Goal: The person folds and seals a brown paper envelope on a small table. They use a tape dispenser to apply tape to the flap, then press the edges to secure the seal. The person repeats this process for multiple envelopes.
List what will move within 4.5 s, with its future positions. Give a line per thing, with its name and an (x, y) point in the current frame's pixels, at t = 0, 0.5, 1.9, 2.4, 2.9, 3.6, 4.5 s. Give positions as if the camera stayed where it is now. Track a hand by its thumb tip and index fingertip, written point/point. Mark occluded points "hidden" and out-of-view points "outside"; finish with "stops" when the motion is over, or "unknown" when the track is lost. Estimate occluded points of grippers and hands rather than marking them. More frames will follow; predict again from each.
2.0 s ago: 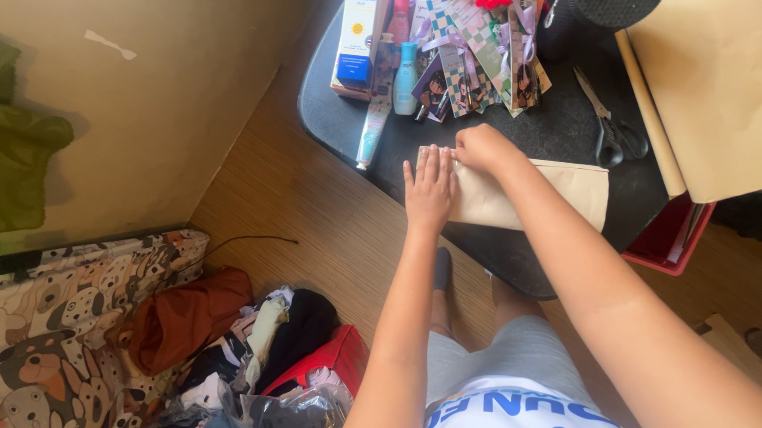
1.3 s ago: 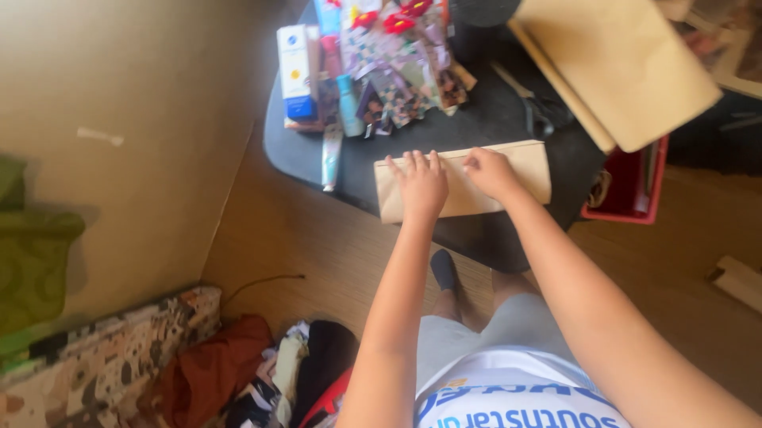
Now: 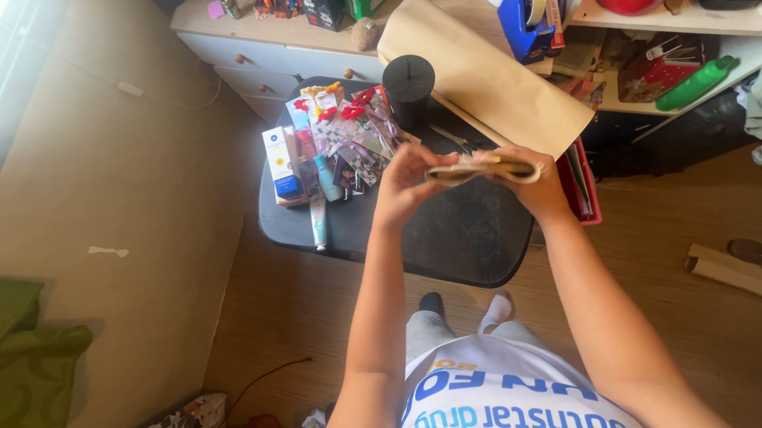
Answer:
brown paper envelope: (479, 172) (463, 183) (459, 230) (465, 228) (472, 228) (520, 142) (515, 99)
left hand: (446, 182)/(433, 160) (437, 143)/(420, 106) (442, 167)/(448, 167) (460, 170)/(463, 166) (464, 168)/(471, 165) (486, 173)/(485, 168) (490, 148)/(496, 138)
right hand: (487, 172)/(482, 157) (475, 167)/(476, 143) (488, 177)/(488, 169) (493, 174)/(493, 169) (496, 175)/(496, 169) (547, 129)/(549, 121) (533, 148)/(545, 109)

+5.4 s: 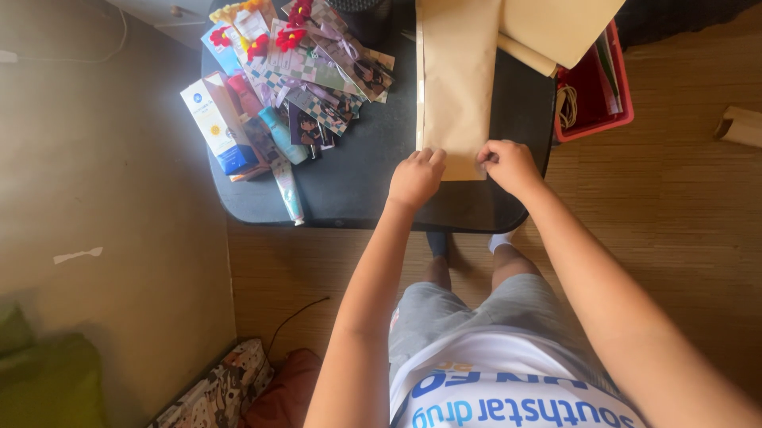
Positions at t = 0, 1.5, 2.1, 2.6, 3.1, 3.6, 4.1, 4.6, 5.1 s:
brown paper envelope: (456, 81) (451, 84) (449, 87) (443, 86) (446, 84) (415, 130) (420, 117) (413, 116) (417, 123)
left hand: (440, 166)/(439, 160) (436, 176)/(435, 176) (434, 187)/(440, 172) (438, 184)/(440, 174) (440, 186)/(439, 179) (371, 201)/(369, 200) (363, 188)/(365, 185) (354, 186)/(365, 183) (352, 186)/(356, 183)
right hand: (486, 164)/(481, 158) (476, 162)/(478, 159) (483, 169)/(476, 162) (478, 165)/(472, 163) (465, 188)/(456, 175) (418, 204)/(402, 191) (406, 206)/(391, 182) (383, 212)/(388, 202) (401, 214)/(398, 207)

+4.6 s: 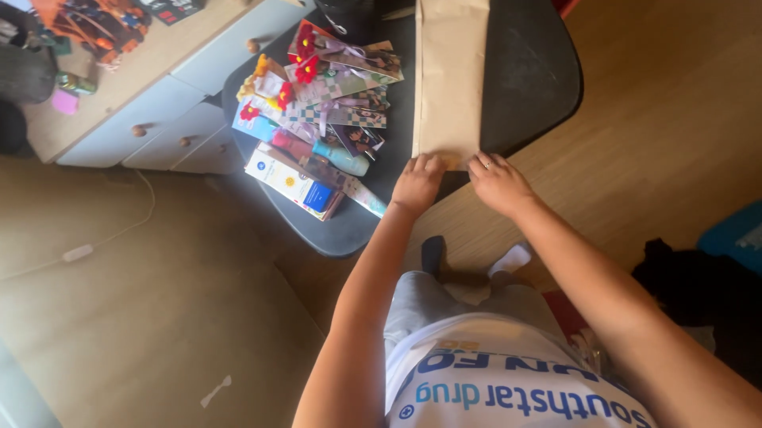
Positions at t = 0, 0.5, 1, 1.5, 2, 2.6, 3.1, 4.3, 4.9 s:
left hand: (437, 176)/(444, 167) (433, 179)/(434, 175) (443, 177)/(441, 176) (449, 183)/(450, 176) (445, 183)/(447, 175) (447, 180)/(447, 178) (440, 179)/(442, 174) (435, 188)/(435, 168) (435, 185)/(433, 178)
right hand: (478, 179)/(474, 169) (493, 170)/(485, 167) (480, 178)/(482, 170) (480, 183)/(481, 181) (482, 182)/(478, 174) (473, 178)/(469, 172) (466, 178)/(464, 177) (466, 181)/(464, 179) (470, 172)/(463, 166)

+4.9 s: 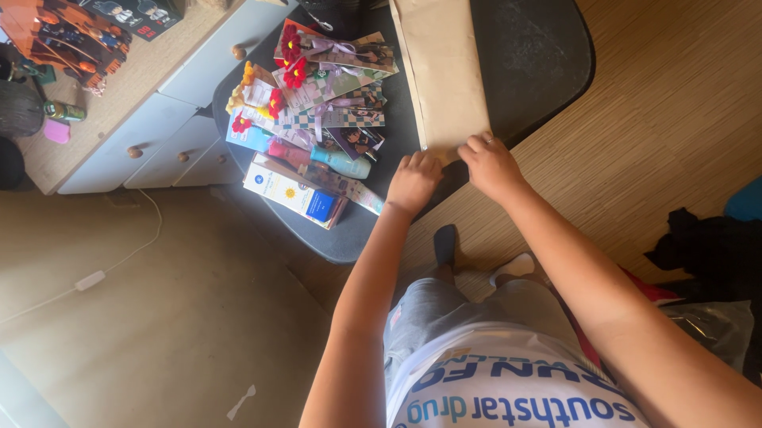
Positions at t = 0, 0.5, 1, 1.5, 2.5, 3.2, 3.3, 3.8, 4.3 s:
left hand: (437, 178)/(435, 171) (431, 166)/(430, 166) (435, 163)/(429, 161) (437, 164)/(427, 159) (448, 185)/(447, 168) (452, 161)/(449, 162) (453, 167)/(453, 162) (454, 179)/(457, 161) (445, 167)/(444, 170)
right hand: (472, 160)/(465, 155) (460, 159)/(464, 157) (450, 170)/(454, 164) (447, 165)/(464, 153) (468, 168)/(472, 156) (472, 156)/(478, 153) (471, 156)/(478, 152) (500, 141)/(515, 136) (472, 162)/(472, 159)

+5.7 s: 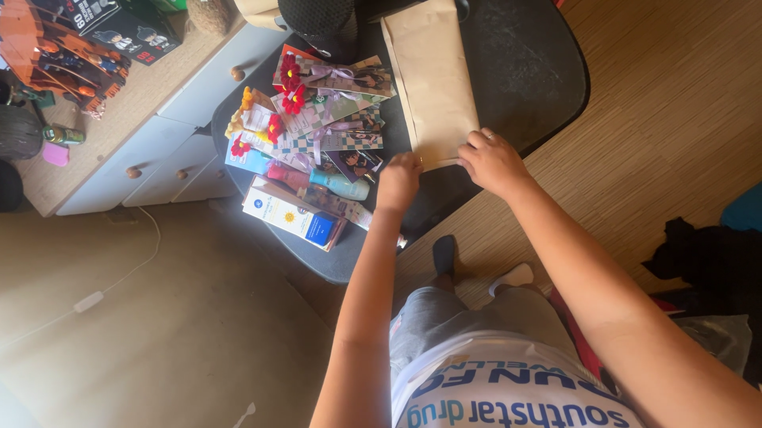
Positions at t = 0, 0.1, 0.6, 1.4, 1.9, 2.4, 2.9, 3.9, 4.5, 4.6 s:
brown paper envelope: (432, 83) (431, 84) (437, 81) (460, 74) outside outside outside outside outside outside
left hand: (419, 168)/(417, 165) (419, 167)/(414, 164) (465, 186)/(454, 150) (416, 159)/(393, 157) (446, 39)/(444, 48) outside outside outside outside outside
right hand: (460, 161)/(465, 156) (459, 157)/(465, 153) (466, 157)/(477, 141) (455, 161)/(456, 147) (488, 105)/(484, 99) outside outside outside outside outside

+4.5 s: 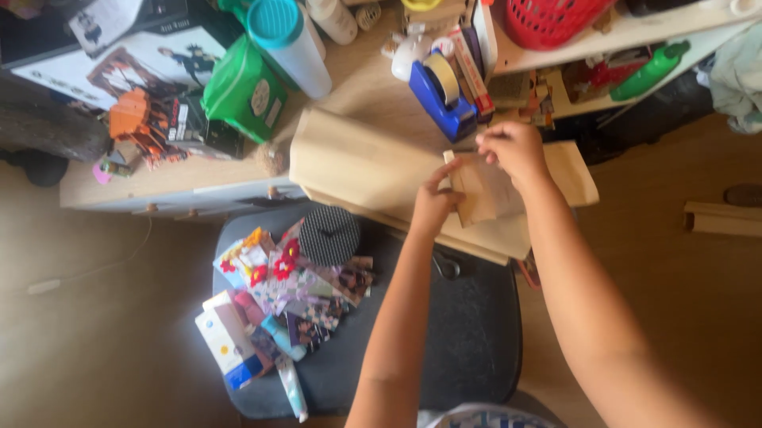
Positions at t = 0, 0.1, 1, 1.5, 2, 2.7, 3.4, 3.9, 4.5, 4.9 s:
brown paper envelope: (519, 187) (515, 185) (495, 209) (494, 212) (494, 206) (515, 170) (520, 163) (504, 152) (490, 168) (487, 170)
left hand: (461, 196)/(458, 158) (452, 201)/(445, 159) (436, 232)/(417, 184) (431, 228)/(421, 182) (428, 221)/(426, 181) (455, 178)/(458, 146) (462, 175)/(465, 144) (458, 184)/(451, 144) (437, 191)/(448, 170) (437, 195)/(445, 173)
right hand: (483, 140)/(484, 140) (468, 164)/(469, 163) (426, 196)/(438, 202) (433, 186)/(452, 204) (430, 193)/(446, 199) (466, 86)/(474, 80) (478, 105)/(476, 108) (485, 142)/(482, 137) (453, 195)/(453, 188) (451, 198)/(462, 166)

